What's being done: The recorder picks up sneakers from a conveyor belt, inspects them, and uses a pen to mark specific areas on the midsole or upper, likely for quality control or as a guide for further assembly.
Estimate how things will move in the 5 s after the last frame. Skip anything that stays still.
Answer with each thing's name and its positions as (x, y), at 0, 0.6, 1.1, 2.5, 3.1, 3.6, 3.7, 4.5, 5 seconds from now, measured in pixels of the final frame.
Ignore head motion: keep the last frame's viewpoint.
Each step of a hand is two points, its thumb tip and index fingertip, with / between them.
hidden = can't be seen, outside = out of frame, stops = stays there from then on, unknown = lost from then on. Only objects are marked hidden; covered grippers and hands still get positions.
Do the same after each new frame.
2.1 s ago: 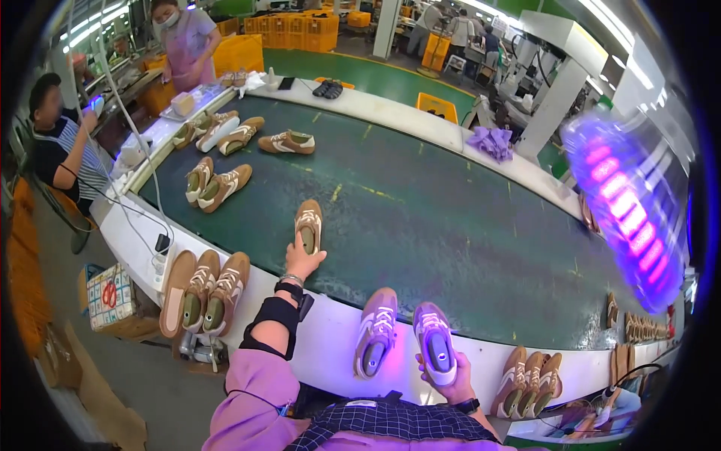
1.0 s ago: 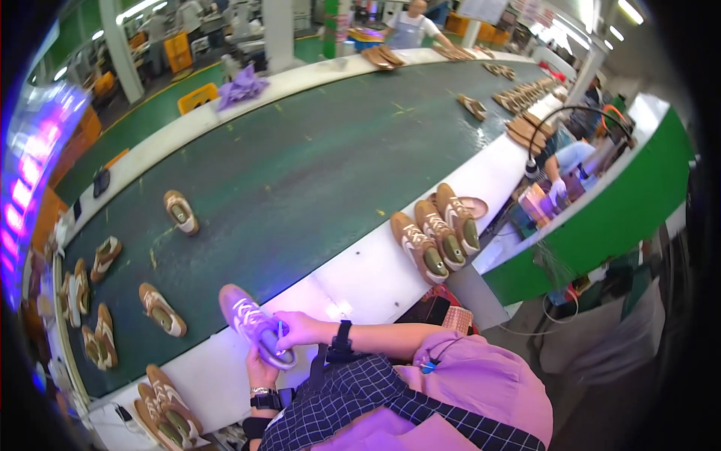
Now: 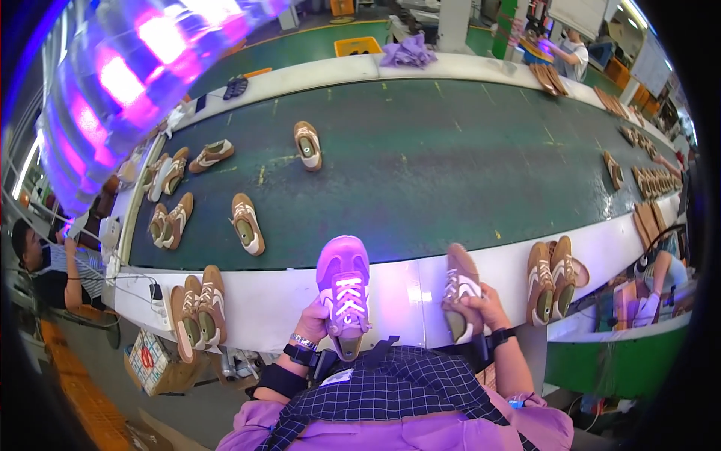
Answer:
brown sneaker with white stripe: (344, 293) (342, 283) (316, 266) (313, 274) (326, 280) (366, 288) (372, 284) (354, 278) (355, 296)
brown sneaker with white stripe: (462, 293) (399, 274) (423, 246) (418, 255) (418, 256) (432, 259) stops
thin silver marking pen: hidden hidden hidden hidden hidden (414, 303) (400, 306) (377, 296) (384, 272)
left hand: (327, 308)/(350, 286) (317, 294)/(344, 279) (296, 269)/(306, 248) (299, 276)/(309, 261) (308, 276)/(321, 261) (349, 284)/(371, 277) (351, 284)/(370, 282) (359, 299)/(347, 253) (364, 314)/(354, 275)
right hand: (466, 301)/(467, 286) (426, 289)/(388, 263) (443, 234)/(429, 218) (435, 250)/(427, 235) (438, 250)/(427, 239) (396, 310)/(409, 268) (378, 310)/(391, 265) (365, 298)/(365, 259) (377, 281)/(368, 260)

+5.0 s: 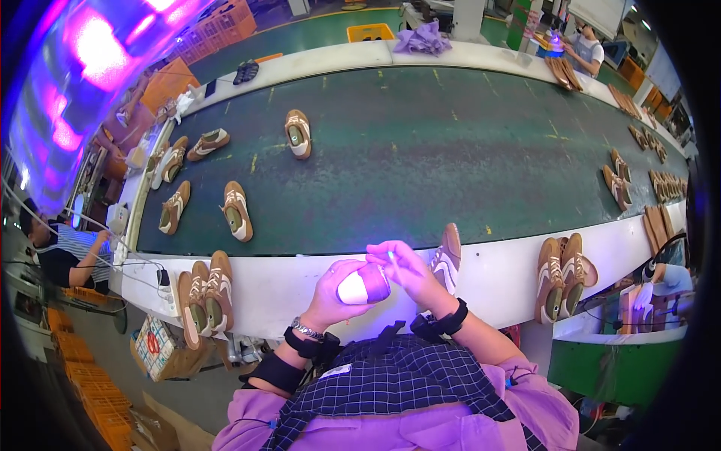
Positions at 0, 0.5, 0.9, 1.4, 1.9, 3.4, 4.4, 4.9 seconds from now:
thin silver marking pen: (393, 262) (419, 251) (430, 251) (427, 249) (429, 249) (436, 265) (441, 270) (441, 270)
right hand: (385, 270)/(378, 248) (394, 259)/(388, 258) (393, 265)/(389, 265) (390, 268)/(389, 265) (391, 267)/(390, 263) (395, 274)/(394, 270) stops

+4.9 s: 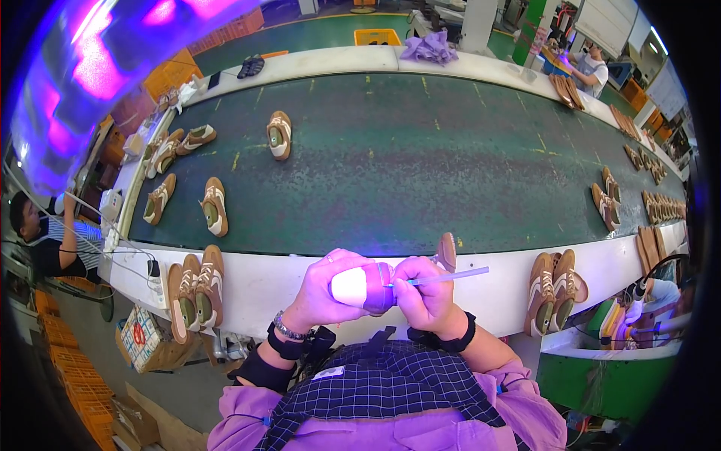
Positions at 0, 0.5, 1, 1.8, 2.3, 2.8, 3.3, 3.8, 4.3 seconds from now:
brown sneaker with white stripe: (363, 286) (364, 286) (363, 286) (370, 292) (372, 292) (370, 289) (344, 291) (348, 292) (340, 263)
brown sneaker with white stripe: (446, 251) (446, 251) (446, 251) (446, 251) (446, 251) (446, 251) (434, 282) (382, 285) (392, 249)
thin silver marking pen: (439, 278) (440, 279) (438, 287) (449, 267) (449, 264) (441, 271) (449, 293) hidden hidden
left hand: (368, 308)/(371, 265) (368, 308)/(371, 265) (369, 308)/(372, 265) (373, 318)/(383, 275) (375, 316)/(386, 275) (374, 314)/(384, 271) (339, 313)/(349, 298) (333, 293)/(337, 287) (324, 271)/(339, 259)
right hand: (397, 283)/(396, 279) (396, 284)/(397, 281) (396, 288)/(397, 285) (409, 275)/(408, 275) (409, 277)/(408, 278) (407, 283)/(404, 281) (438, 294)/(454, 285) (396, 300)/(382, 283) (412, 251)/(389, 246)

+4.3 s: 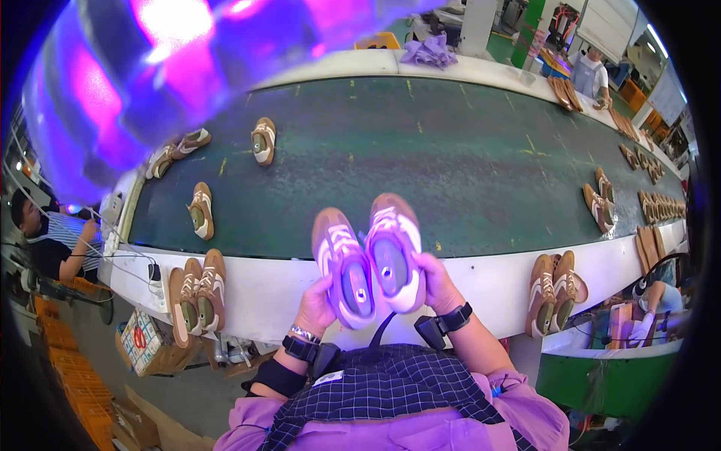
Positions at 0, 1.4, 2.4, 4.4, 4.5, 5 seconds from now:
brown sneaker with white stripe: (344, 266) (327, 259) (328, 270) (236, 207) stops
brown sneaker with white stripe: (395, 253) (437, 249) (417, 263) (291, 146) stops
brown sneaker with white stripe: (212, 290) (212, 290) (212, 290) (342, 279) (339, 280) (348, 282)
brown sneaker with white stripe: (541, 295) (541, 295) (541, 295) (505, 279) (502, 279) (430, 290)
left hand: (327, 275)/(342, 262) (323, 264)/(327, 246) (307, 266)/(315, 254) (347, 312)/(327, 296) (346, 312)/(326, 294) (350, 311)/(329, 285)
right hand: (415, 255)/(393, 250) (437, 256)/(431, 242) (425, 265)/(411, 255) (493, 296)/(513, 282) (493, 296)/(514, 282) (438, 304)/(440, 291)

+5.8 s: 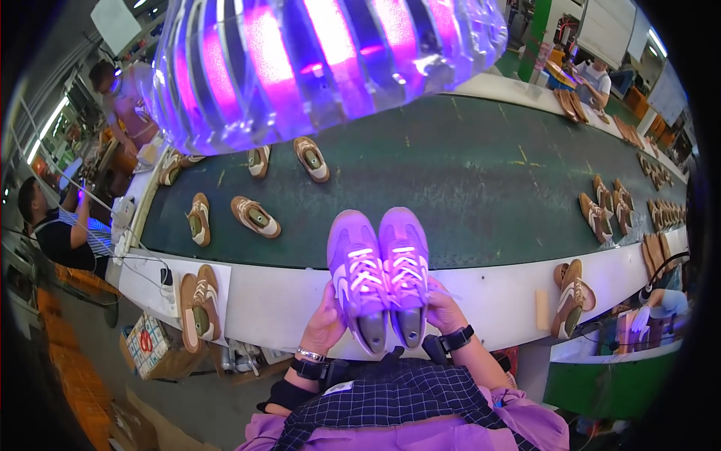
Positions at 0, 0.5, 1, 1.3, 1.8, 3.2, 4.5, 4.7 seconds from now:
brown sneaker with white stripe: (358, 280) (347, 277) (332, 283) (327, 285) (325, 288) (254, 218) stops
brown sneaker with white stripe: (404, 276) (427, 278) (446, 277) (440, 285) (435, 286) (357, 307) (319, 153) (319, 153)
left hand: (339, 305)/(345, 277) (316, 277)/(343, 266) (316, 281)/(324, 268) (312, 284)/(323, 269) (310, 286)/(321, 274) (277, 280)/(266, 277) (220, 314)/(202, 310) (209, 311)/(202, 309)
right hand: (424, 295)/(407, 273) (445, 260)/(418, 248) (458, 267)/(446, 252) (454, 274)/(441, 260) (449, 278)/(437, 263) (402, 292)/(400, 288) (415, 223)/(413, 229) (442, 242)/(438, 246)

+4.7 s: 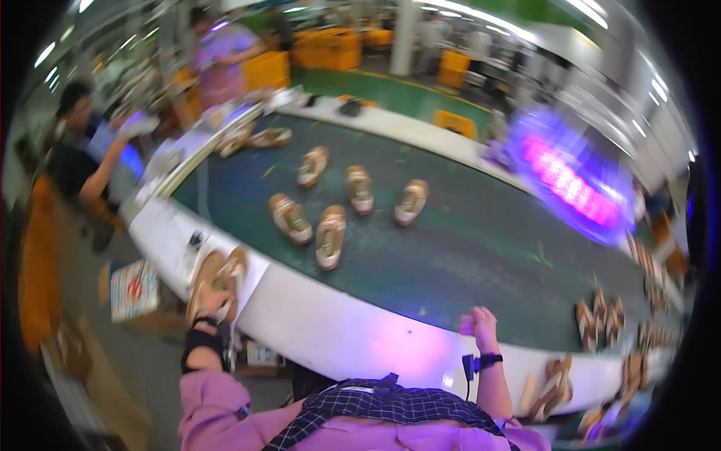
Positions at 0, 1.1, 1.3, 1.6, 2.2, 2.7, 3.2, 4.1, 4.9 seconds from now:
brown sneaker with white stripe: (231, 282) (343, 313) (346, 316) (358, 322) (368, 312) (377, 323) (359, 295) (357, 300) (354, 305)
brown sneaker with white stripe: (553, 389) (544, 378) (523, 359) (400, 332) (402, 321) (428, 333) (460, 311) hidden (454, 321)
left hand: (230, 298)/(222, 292) (332, 336)/(323, 308) (342, 341)/(330, 312) (355, 344)/(341, 317) (361, 312)/(362, 303) (359, 314)/(373, 311) (349, 293)/(356, 282) (349, 296)/(354, 289) (348, 303)/(353, 295)
right hand: (476, 307)/(470, 309) (537, 388)/(538, 387) (516, 377)/(516, 374) (391, 354)/(411, 348) (390, 334)/(409, 318) (424, 358)/(410, 325) (464, 312)/(453, 302) unknown

